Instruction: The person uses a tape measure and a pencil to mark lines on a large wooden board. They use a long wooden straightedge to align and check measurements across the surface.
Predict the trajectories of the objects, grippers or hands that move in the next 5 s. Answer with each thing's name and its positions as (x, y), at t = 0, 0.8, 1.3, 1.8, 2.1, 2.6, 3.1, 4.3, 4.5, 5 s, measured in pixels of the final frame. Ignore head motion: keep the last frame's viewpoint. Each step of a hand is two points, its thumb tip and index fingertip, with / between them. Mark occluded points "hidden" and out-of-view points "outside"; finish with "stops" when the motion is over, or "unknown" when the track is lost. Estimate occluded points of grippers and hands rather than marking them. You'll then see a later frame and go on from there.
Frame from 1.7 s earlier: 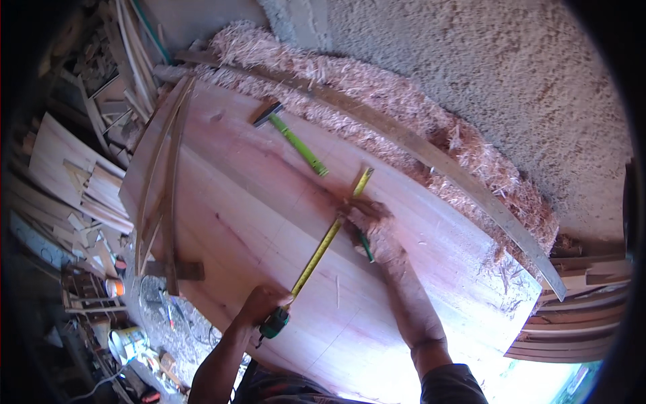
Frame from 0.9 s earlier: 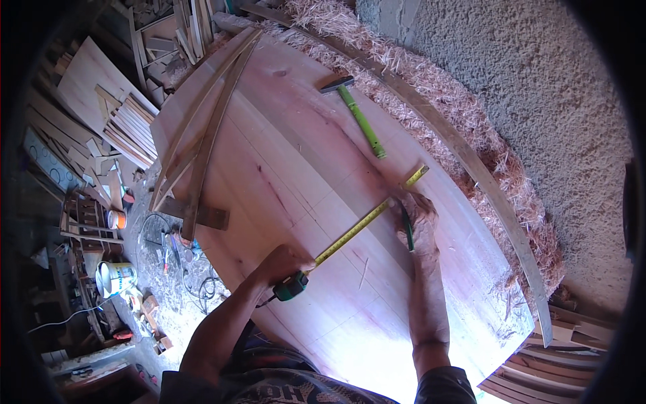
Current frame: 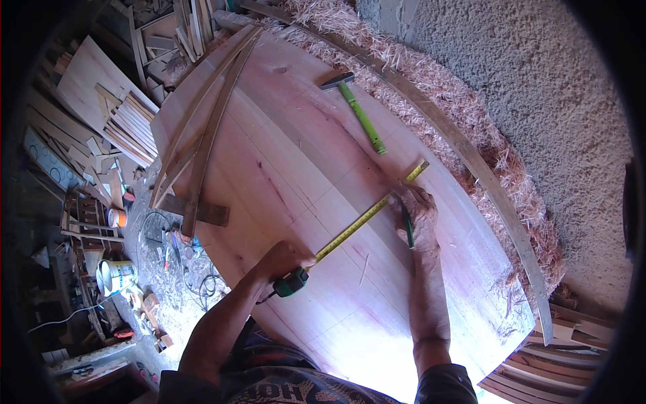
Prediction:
green carpenter pencil: (407, 222) (444, 223) (422, 210) (418, 212) (416, 212) (416, 213) (413, 213) (414, 214) (419, 209) (454, 188)
right hand: (394, 198)/(396, 189) (418, 191)/(418, 184) (403, 202)/(402, 201) (401, 205)/(399, 203) (398, 208)/(399, 202) (397, 205)/(397, 201) (394, 207)/(394, 199) (396, 205)/(396, 199) (400, 201)/(401, 198) (429, 173)/(427, 171)

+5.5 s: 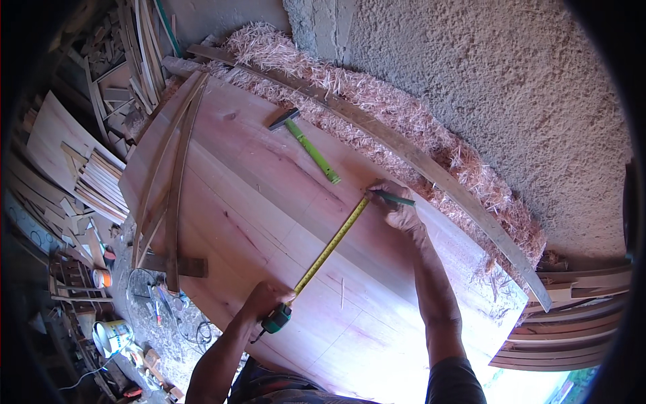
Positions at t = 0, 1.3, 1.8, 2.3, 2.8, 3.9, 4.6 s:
right hand: (369, 195)/(370, 191) (367, 195)/(368, 189) (367, 196)/(367, 194) (367, 193)/(368, 193) (371, 190)/(370, 188) (370, 191)/(369, 185) (379, 196)/(383, 174)

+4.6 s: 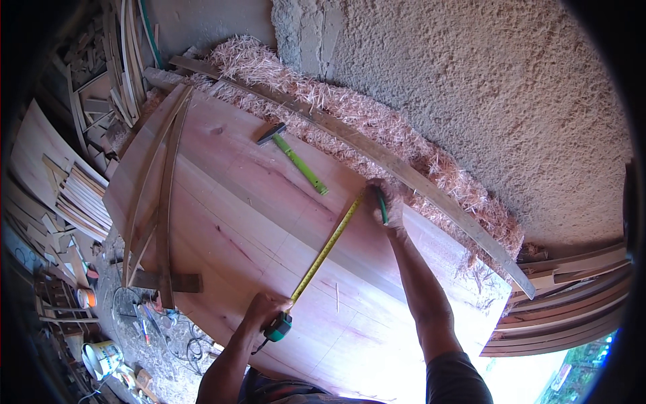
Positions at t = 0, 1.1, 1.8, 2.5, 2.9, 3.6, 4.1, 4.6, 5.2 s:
green tape measure with yellow blade: (279, 326) (284, 324) (285, 324) (291, 319) (291, 319) (288, 317) (288, 318) (289, 317) (293, 316)
green carpenter pencil: (383, 205) (385, 201) (378, 203) (370, 222) (373, 223) (370, 223) (371, 223) (362, 241) (357, 243)
left hand: (290, 303)/(289, 305) (294, 300)/(286, 308) (295, 297)/(285, 306) (300, 291)/(286, 301) (299, 291)/(288, 301) (298, 290)/(287, 301) (298, 290)/(287, 303) (296, 291)/(295, 292) (299, 288)/(293, 292)
right hand: (368, 205)/(369, 184) (371, 198)/(371, 181) (366, 193)/(362, 187) (356, 213)/(353, 203) (351, 228)/(353, 203) (358, 216)/(353, 205) (355, 231)/(353, 203) (343, 228)/(340, 224) (342, 228)/(339, 223)

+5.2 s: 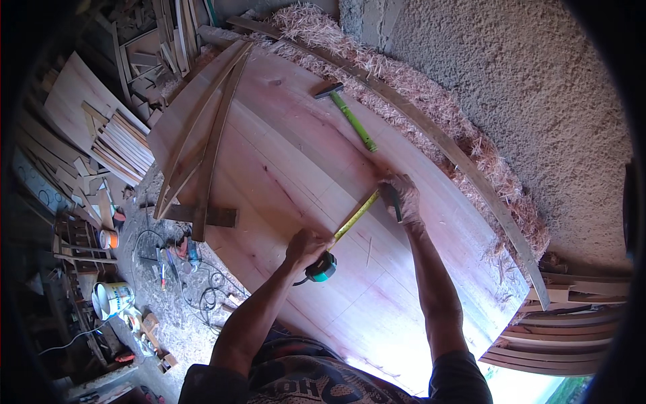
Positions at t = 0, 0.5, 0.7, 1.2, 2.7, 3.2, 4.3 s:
green carpenter pencil: (396, 205) (398, 202) (398, 202) (398, 201) (403, 210) (402, 207) (429, 199)
right hand: (384, 188)/(382, 183) (388, 186)/(387, 176) (388, 185)/(386, 176) (390, 193)/(387, 177) (382, 195)/(379, 192) (382, 190)/(381, 186) (421, 170)/(402, 170)

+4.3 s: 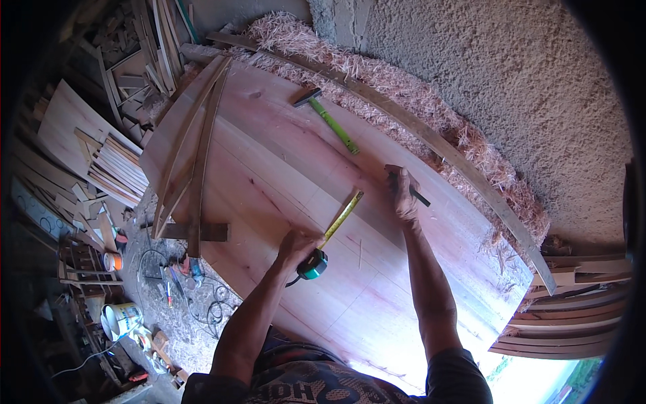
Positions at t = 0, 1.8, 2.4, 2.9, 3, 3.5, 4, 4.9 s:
green carpenter pencil: (418, 196) (401, 209) (392, 199) (394, 199) (392, 198) (392, 196) (369, 183) (362, 182)
right hand: (406, 168)/(388, 169) (376, 195)/(377, 191) (377, 196)/(374, 195) (376, 196)/(375, 194) (375, 195)/(374, 193) (374, 194)/(374, 193) (351, 202)/(350, 199) (350, 202)/(350, 202)

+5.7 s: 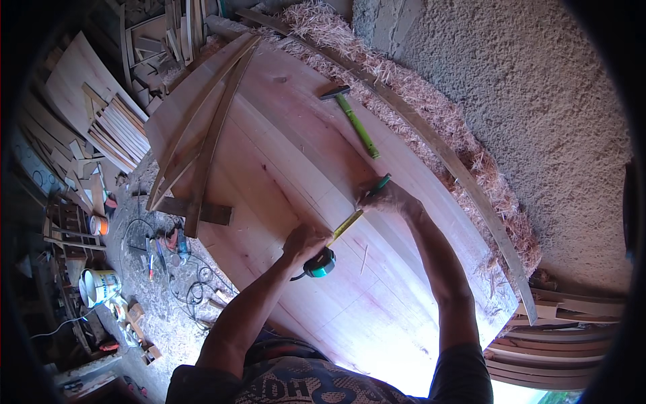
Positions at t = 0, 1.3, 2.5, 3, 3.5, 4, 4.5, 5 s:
green tape measure with yellow blade: (320, 263) (320, 262) (304, 288) (301, 284) (330, 272) (342, 255) (338, 253) (332, 256)
green carpenter pencil: (376, 188) (394, 184) (381, 236) (377, 235) (396, 220) (403, 202) (401, 204) (422, 210)
left hand: (331, 237)/(323, 240) (330, 236)/(321, 242) (314, 256)/(304, 268) (313, 256)/(304, 264) (341, 239)/(329, 250) (353, 223)/(338, 234) (352, 224)/(337, 234) (347, 225)/(334, 233)
right hand: (361, 206)/(363, 206) (368, 190)/(366, 189) (364, 218)/(372, 215) (362, 218)/(368, 213) (387, 204)/(392, 199) (395, 193)/(401, 182) (396, 190)/(403, 184) (420, 189)/(422, 188)

